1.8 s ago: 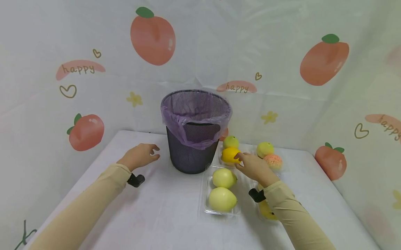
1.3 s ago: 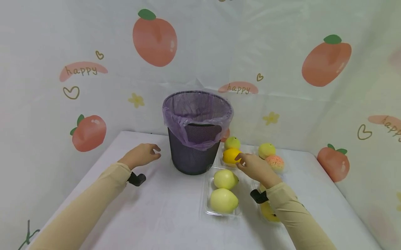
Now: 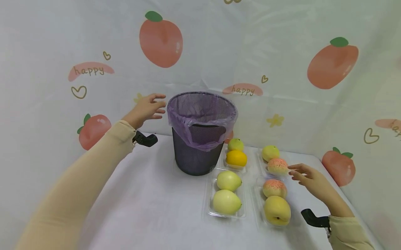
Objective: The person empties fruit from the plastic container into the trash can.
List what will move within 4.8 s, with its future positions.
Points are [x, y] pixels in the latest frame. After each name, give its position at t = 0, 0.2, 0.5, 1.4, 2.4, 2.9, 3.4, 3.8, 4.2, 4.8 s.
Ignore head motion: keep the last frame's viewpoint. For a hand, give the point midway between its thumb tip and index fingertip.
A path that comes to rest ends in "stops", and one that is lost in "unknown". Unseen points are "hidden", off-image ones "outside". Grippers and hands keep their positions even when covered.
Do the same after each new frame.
left hand: [163, 99] [166, 98] [169, 99] stops
right hand: [289, 172] [297, 178] [299, 187] [290, 201] [288, 203] [286, 204] [288, 201] [287, 195] [290, 198] [291, 201]

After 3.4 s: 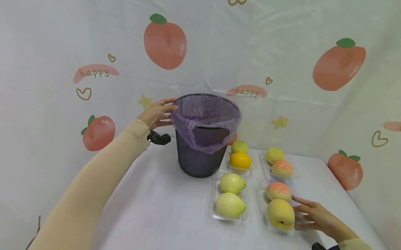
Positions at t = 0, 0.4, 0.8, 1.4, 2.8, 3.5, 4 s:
clear plastic container: [280, 208] [282, 206] [283, 207] [283, 207] [284, 199] [280, 181] [279, 167]
pink speckled peach: [279, 192] [276, 191] [273, 191] [273, 191] [274, 182] [272, 165] [271, 151]
round yellow pear: [281, 215] [278, 213] [278, 214] [278, 214] [279, 204] [275, 186] [273, 171]
right hand: [293, 205] [292, 198] [295, 202] [296, 204] [299, 196] [297, 177] [296, 164]

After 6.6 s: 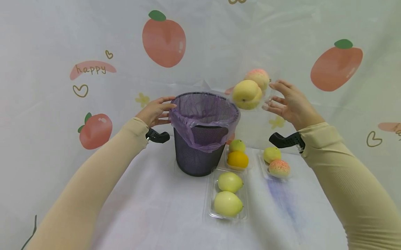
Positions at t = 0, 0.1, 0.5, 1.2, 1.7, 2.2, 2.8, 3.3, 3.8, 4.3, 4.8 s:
clear plastic container: [252, 92] [250, 92] [244, 89] [241, 84] [238, 83] [235, 80] [238, 79] [251, 85] [266, 96] [278, 119] [280, 146]
pink speckled peach: [258, 79] [256, 79] [249, 77] [244, 73] [240, 72] [238, 73] [205, 159] stops
round yellow pear: [247, 94] [245, 94] [238, 94] [234, 93] [231, 94] [227, 98] [201, 140] stops
right hand: [274, 79] [272, 78] [262, 74] [255, 70] [250, 70] [247, 71] [253, 67] [270, 75] [285, 91] [297, 119] [297, 145]

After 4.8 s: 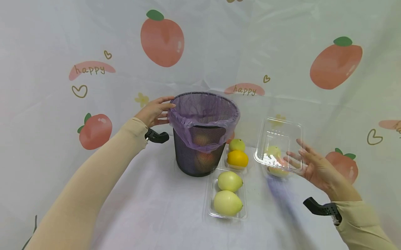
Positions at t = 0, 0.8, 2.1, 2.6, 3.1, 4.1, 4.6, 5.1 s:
clear plastic container: [279, 145] [281, 192] [280, 206] [271, 210] stops
right hand: [297, 144] [298, 190] [295, 204] [296, 206] [296, 205] [302, 200] [307, 181] [273, 177]

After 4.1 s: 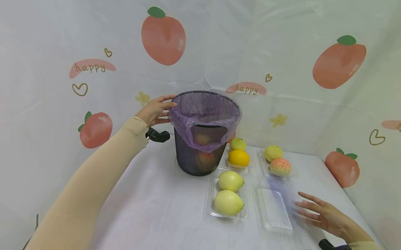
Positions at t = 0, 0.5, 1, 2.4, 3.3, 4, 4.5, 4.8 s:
right hand: [303, 200] [309, 181] [275, 177] [243, 192] [241, 194] [243, 193] [242, 190] [242, 190]

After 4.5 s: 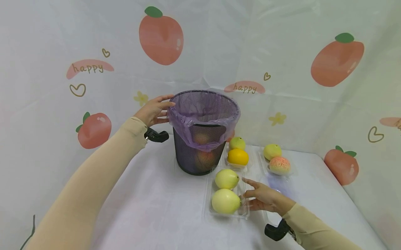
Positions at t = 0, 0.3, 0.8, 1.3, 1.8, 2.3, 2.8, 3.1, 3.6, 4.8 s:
clear plastic container: [228, 193] [227, 193] [227, 193] [227, 193] [232, 191] [240, 184] [248, 174] [252, 168] [258, 156] [264, 116]
pale yellow lemon: [227, 179] [225, 179] [224, 179] [224, 179] [228, 177] [236, 168] [244, 158] [248, 152] [254, 140] [266, 100]
pale yellow lemon: [226, 201] [224, 201] [224, 201] [223, 201] [228, 199] [235, 191] [244, 180] [248, 174] [253, 161] [258, 117]
right hand: [242, 190] [241, 189] [241, 188] [241, 187] [246, 186] [255, 179] [265, 170] [272, 165] [274, 151] [286, 108]

